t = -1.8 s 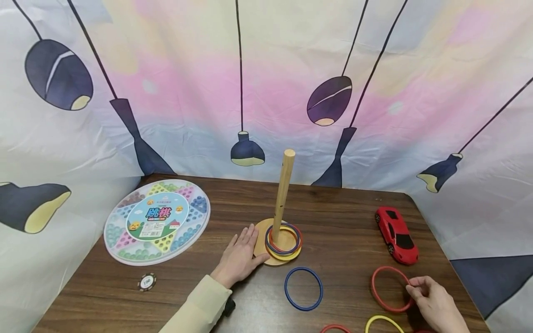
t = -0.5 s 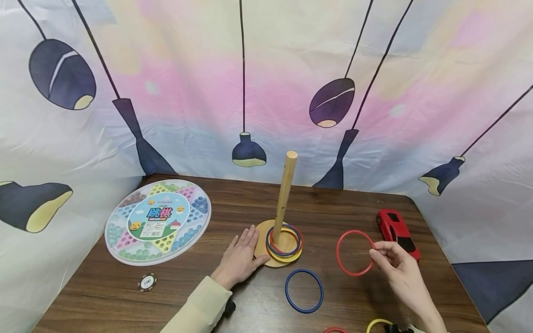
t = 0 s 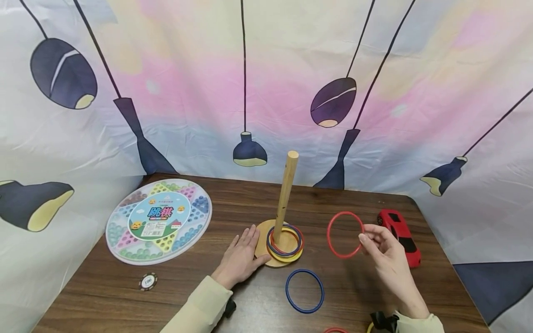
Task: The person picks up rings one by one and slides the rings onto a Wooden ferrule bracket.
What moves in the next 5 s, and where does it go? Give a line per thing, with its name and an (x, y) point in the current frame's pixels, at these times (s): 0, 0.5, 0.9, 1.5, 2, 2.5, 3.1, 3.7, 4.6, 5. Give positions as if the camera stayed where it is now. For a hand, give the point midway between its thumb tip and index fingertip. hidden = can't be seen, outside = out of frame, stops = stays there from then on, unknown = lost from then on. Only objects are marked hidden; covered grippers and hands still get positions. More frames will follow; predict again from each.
red plastic ring: (346, 235) (337, 219) (328, 208) (312, 195) (300, 182) (294, 171) (284, 178) (282, 203) (283, 228) (281, 233)
right hand: (355, 233) (346, 218) (336, 206) (321, 192) (310, 182) (304, 175) (295, 181) (292, 203) (291, 225) (290, 229)

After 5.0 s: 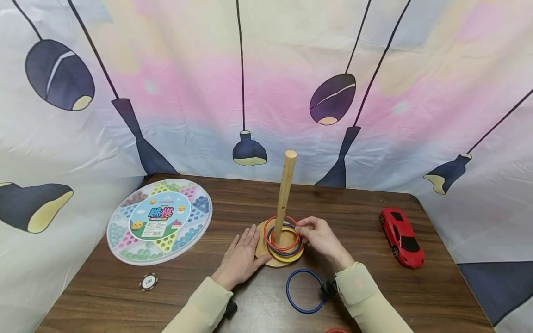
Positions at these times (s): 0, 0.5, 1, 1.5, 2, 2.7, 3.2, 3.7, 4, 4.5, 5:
right hand: (291, 229) (288, 232) (291, 232) (291, 234) (296, 233) (351, 249) (390, 288) (383, 309) (372, 307) (351, 305) (324, 291)

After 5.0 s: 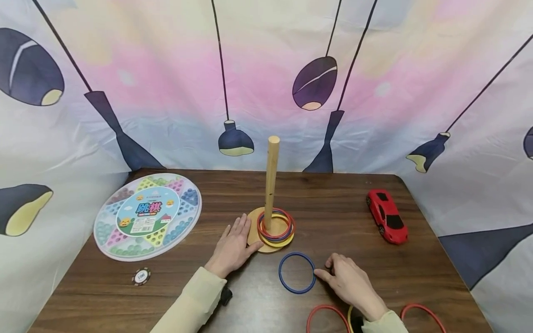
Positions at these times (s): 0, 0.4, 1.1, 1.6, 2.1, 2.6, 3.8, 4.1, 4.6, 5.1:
blue plastic ring: (297, 273) (297, 273) (303, 278) (310, 270) (304, 258) (305, 225) (291, 162) (286, 158) (276, 159) (270, 179)
right hand: (315, 273) (307, 272) (310, 266) (312, 256) (309, 248) (317, 220) (310, 167) (305, 163) (292, 163) (284, 180)

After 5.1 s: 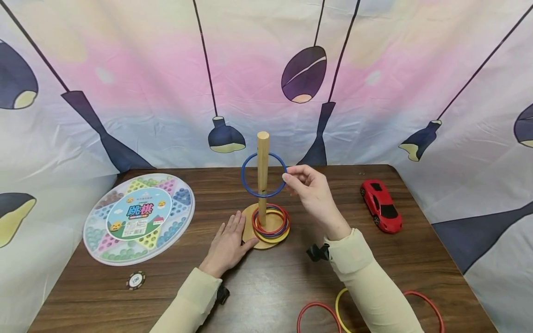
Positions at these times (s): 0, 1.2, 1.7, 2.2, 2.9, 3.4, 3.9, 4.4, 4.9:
blue plastic ring: (264, 175) (271, 214) (272, 217) stops
right hand: (278, 175) (280, 209) (280, 212) (279, 215) (280, 217) (291, 229) (294, 264) (297, 297) (298, 299)

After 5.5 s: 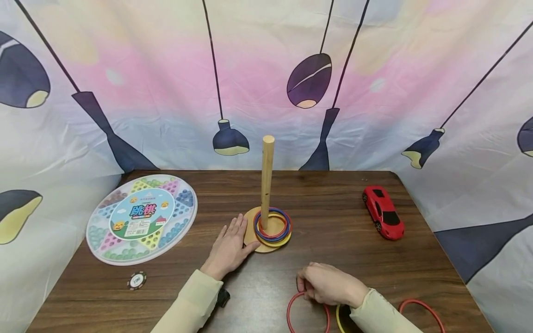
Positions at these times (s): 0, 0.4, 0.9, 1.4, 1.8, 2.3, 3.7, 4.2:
red plastic ring: (308, 314) (300, 304) (293, 281) (288, 256) (279, 234) (267, 217) (252, 158) (258, 148)
right hand: (298, 297) (293, 285) (292, 265) (293, 246) (290, 228) (281, 212) (267, 174) (269, 167)

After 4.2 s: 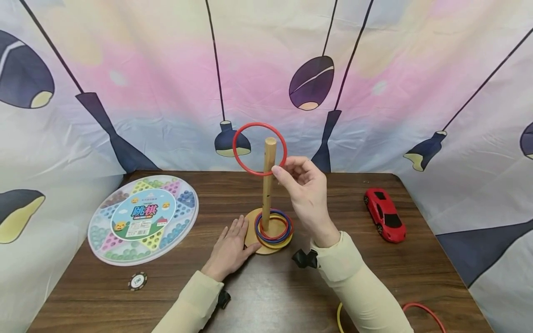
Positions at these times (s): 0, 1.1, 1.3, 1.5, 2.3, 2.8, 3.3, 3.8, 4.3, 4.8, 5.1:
red plastic ring: (260, 149) (270, 171) (269, 178) (271, 192) (272, 218) (271, 225) stops
right hand: (271, 168) (278, 178) (278, 183) (279, 194) (279, 215) (277, 220) (279, 219) (281, 219) (284, 221) (303, 251) (324, 278)

